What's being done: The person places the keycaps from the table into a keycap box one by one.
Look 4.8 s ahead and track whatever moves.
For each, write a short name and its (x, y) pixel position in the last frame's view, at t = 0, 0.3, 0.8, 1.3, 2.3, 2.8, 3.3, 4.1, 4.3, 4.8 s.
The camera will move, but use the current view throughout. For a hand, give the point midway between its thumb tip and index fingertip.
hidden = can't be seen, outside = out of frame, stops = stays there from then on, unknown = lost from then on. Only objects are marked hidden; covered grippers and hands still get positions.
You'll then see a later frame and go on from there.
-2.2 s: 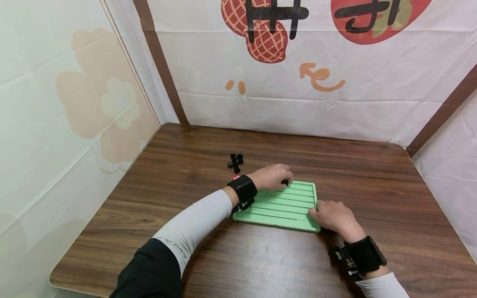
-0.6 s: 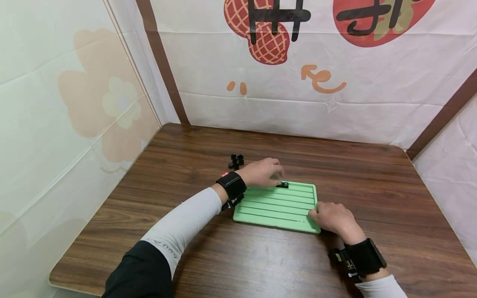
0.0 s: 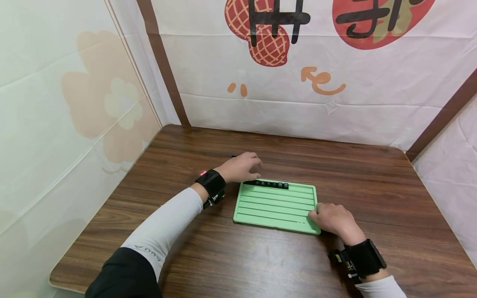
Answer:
black keycap: (231, 167) (230, 167) (230, 167) (229, 167) (229, 162) (231, 162) (233, 163) (242, 165) (245, 165) (257, 168)
left hand: (251, 172) (238, 168) (226, 168) (224, 168) (223, 165) (224, 165) (228, 165) (238, 167) (239, 166) (251, 170)

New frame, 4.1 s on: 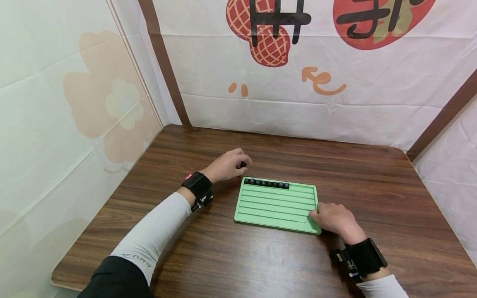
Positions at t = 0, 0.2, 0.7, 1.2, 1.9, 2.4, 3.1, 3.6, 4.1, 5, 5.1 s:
black keycap: (243, 165) (246, 164) (258, 167) (274, 171) (290, 182) (292, 183) stops
left hand: (239, 167) (240, 166) (252, 170) (267, 174) (283, 184) (285, 187) (285, 188) (286, 190) (275, 181) (239, 162) (236, 161)

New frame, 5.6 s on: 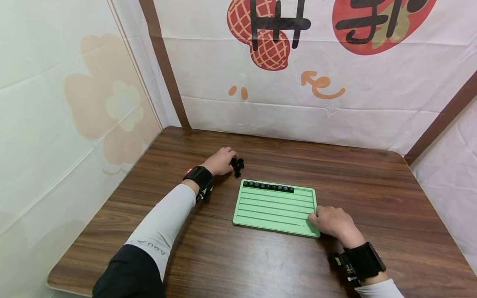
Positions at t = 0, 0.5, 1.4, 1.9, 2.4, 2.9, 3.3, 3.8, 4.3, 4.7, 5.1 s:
black keycap: (234, 161) (235, 160) (232, 158) (233, 158) (237, 158) (246, 159) (258, 162) (271, 167) (286, 176) (294, 180) (298, 187)
left hand: (226, 163) (227, 161) (225, 160) (227, 158) (231, 159) (239, 161) (251, 165) (265, 170) (278, 178) (286, 182) (290, 188)

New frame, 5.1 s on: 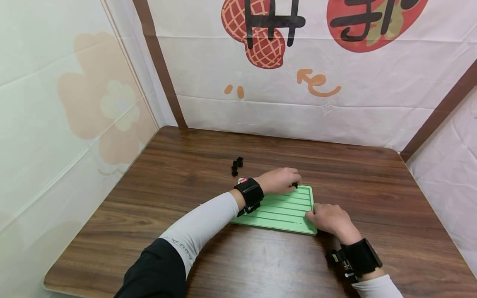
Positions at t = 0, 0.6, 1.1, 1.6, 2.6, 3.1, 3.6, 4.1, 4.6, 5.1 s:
left hand: (287, 186) (286, 189) (286, 190) (285, 189) (233, 159) (223, 166) (226, 170) (226, 172) (224, 169) (229, 167)

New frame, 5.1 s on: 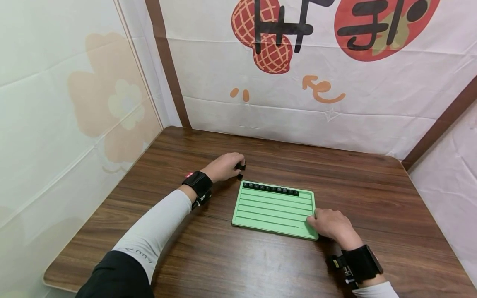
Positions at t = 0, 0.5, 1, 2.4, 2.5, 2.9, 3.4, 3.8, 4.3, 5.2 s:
black keycap: (239, 166) (243, 166) (248, 166) (296, 182) (298, 185) (303, 190) (304, 192) stops
left hand: (233, 169) (238, 171) (242, 169) (289, 186) (291, 188) (294, 193) (294, 194) (293, 194) (292, 191) (254, 172)

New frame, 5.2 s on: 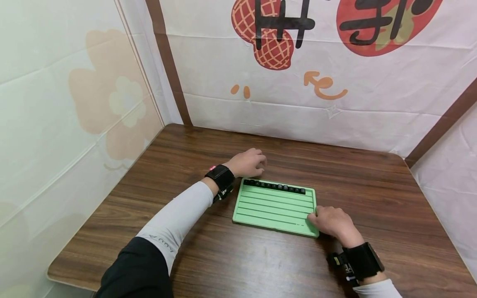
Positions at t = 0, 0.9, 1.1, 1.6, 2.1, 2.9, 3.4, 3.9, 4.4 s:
black keycap: hidden (239, 173) (240, 172) (239, 170) (240, 166) (252, 169) (264, 173) (293, 180) (307, 185)
left hand: (254, 169) (234, 175) (234, 176) (232, 173) (233, 169) (246, 171) (259, 179) (285, 183) (300, 188)

